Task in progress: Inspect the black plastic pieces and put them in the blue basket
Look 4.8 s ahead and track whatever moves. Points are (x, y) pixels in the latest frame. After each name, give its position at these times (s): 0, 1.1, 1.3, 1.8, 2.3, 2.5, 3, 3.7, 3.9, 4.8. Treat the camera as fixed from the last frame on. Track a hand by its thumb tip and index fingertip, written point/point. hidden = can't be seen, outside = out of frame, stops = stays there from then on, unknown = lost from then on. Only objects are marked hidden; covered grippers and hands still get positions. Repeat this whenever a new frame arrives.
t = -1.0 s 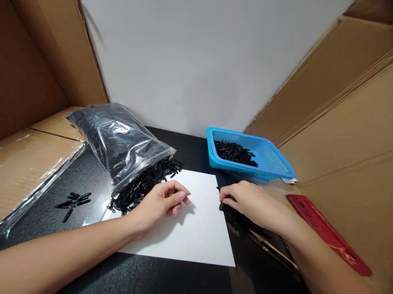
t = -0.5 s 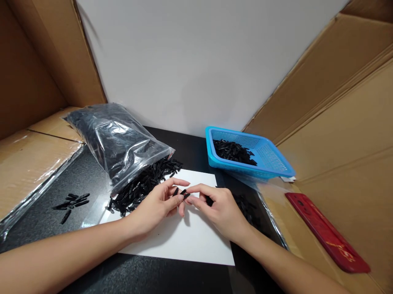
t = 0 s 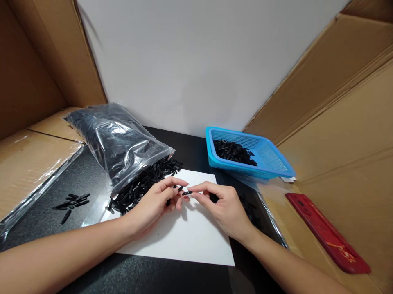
left hand: (182, 190)/(188, 186) (189, 201)/(187, 205) (190, 202)/(189, 208) (192, 194)/(187, 201) (191, 190)/(186, 204) (189, 191)/(188, 202) (188, 195)/(191, 190) (189, 194)/(190, 188) (182, 197)/(189, 185) (189, 190)/(186, 188)
right hand: (194, 193)/(187, 194) (194, 197)/(188, 202) (195, 197)/(190, 206) (206, 213)/(207, 227) (197, 191)/(190, 187) (196, 192)/(189, 193) (197, 191)/(192, 193) (194, 193)/(188, 193) (196, 189)/(193, 192) (196, 185)/(196, 188)

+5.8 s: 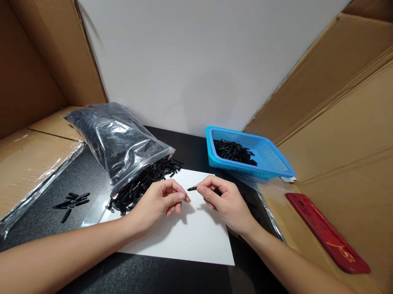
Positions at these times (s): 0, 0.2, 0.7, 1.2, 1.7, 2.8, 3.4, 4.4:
black plastic piece: hidden hidden hidden hidden (183, 186) (189, 189) (192, 191) hidden
handful of black plastic pieces: (217, 191) (217, 191) (213, 196) (215, 195) (217, 193) (215, 192) (218, 193) (213, 198)
left hand: (190, 192)/(187, 197) (186, 194)/(191, 185) (192, 197)/(189, 179) (191, 198)/(188, 176) (188, 186)/(183, 188) (179, 184)/(184, 177) (178, 188)/(175, 196) (190, 192)/(190, 183)
right hand: (196, 185)/(198, 195) (197, 185)/(199, 194) (191, 193)/(188, 191) (194, 192)/(190, 191) (195, 188)/(195, 194) (195, 188)/(192, 191) (196, 187)/(199, 196) (191, 195)/(185, 192)

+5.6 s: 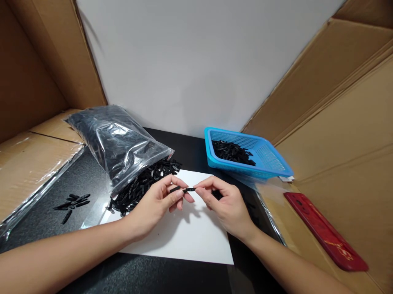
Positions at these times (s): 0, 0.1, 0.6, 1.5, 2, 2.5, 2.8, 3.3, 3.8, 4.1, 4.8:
black plastic piece: hidden hidden hidden hidden hidden hidden (179, 188) (185, 191) (188, 196) (191, 193) hidden
handful of black plastic pieces: (217, 194) (217, 194) (222, 201) (215, 199) (215, 197) (215, 195) (221, 194) (218, 192) (213, 195) (216, 193) (221, 195)
left hand: (187, 189)/(187, 188) (188, 190)/(185, 190) (190, 194)/(180, 195) (178, 180)/(184, 187) (185, 185)/(183, 186) (187, 186)/(182, 195) (182, 188)/(186, 184) (186, 190)/(185, 183) (186, 192)/(188, 186) (183, 197)/(189, 183) (188, 191)/(186, 182)
right hand: (197, 187)/(195, 193) (197, 188)/(195, 193) (208, 179)/(217, 195) (194, 193)/(187, 193) (193, 192)/(190, 193) (193, 191)/(192, 193) (210, 178)/(215, 185) (208, 170)/(207, 184) (191, 193)/(186, 193) (193, 190)/(191, 193) (208, 173)/(214, 190)

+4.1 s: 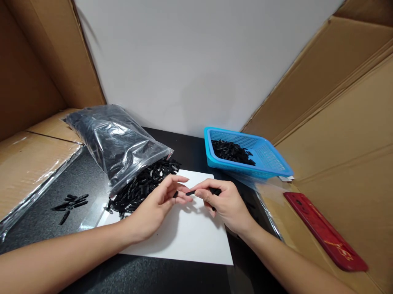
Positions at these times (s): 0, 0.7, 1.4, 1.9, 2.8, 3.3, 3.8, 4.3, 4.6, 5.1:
black plastic piece: hidden (185, 190) (193, 188) (194, 190) (189, 196) (189, 201) (190, 201) (191, 198) hidden hidden
handful of black plastic pieces: (215, 193) (220, 195) (215, 190) (216, 194) (212, 196) (212, 198) (211, 200) (214, 197) (221, 179) (234, 143)
left hand: (182, 198)/(188, 183) (187, 191)/(186, 182) (175, 195)/(170, 192) (175, 188)/(172, 199) (191, 189)/(186, 203) (190, 196)/(184, 210) (195, 202)/(189, 212) (195, 206)/(191, 208) (182, 185)/(175, 215) (175, 185)/(179, 187)
right hand: (192, 190)/(190, 193) (207, 173)/(213, 190) (195, 183)/(200, 191) (196, 183)/(204, 193) (191, 190)/(198, 201) (192, 193)/(196, 203) (192, 196)/(197, 206) (194, 189)/(199, 200) (211, 161)/(215, 171) (224, 134)/(234, 142)

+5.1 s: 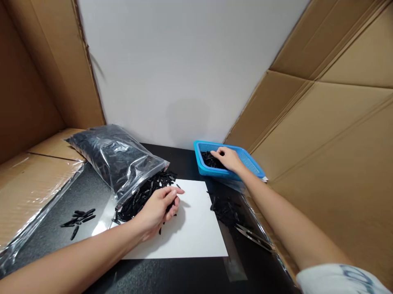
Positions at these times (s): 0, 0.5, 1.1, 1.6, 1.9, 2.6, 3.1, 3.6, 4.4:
black plastic piece: (179, 186) (179, 188) (191, 203) (190, 204) (194, 205) (194, 205) hidden hidden hidden
left hand: (179, 190)/(182, 192) (172, 180)/(169, 195) (190, 195)/(188, 206) (188, 196)/(186, 204) (185, 193)/(189, 197) (191, 199)/(187, 204) (190, 203)/(182, 204) (185, 193)/(185, 203) (190, 201)/(185, 202)
right hand: (213, 148)/(221, 153) (181, 191)/(180, 194) (194, 204)/(193, 203) (192, 206)/(193, 205) (195, 204)/(195, 205) (196, 206)/(198, 206) (190, 207)/(188, 202) (195, 203)/(191, 203) (196, 201)/(195, 207)

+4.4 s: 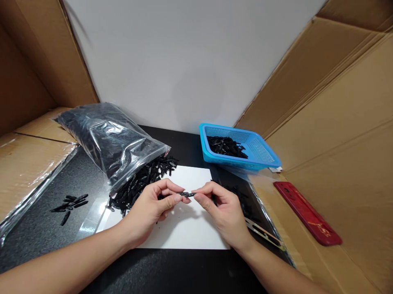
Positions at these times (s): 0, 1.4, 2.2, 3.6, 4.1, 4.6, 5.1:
black plastic piece: hidden hidden hidden (184, 199) (186, 196) (187, 195) (199, 190)
left hand: (187, 194)/(182, 193) (188, 197)/(190, 197) (183, 187)/(187, 196) (188, 195)/(189, 185) (183, 186)/(179, 190) (186, 192)/(182, 189) (186, 192)/(182, 194)
right hand: (194, 193)/(193, 200) (199, 187)/(205, 198) (194, 189)/(199, 197) (185, 200)/(179, 198) (189, 197)/(185, 196) (192, 196)/(186, 194) (201, 185)/(201, 190)

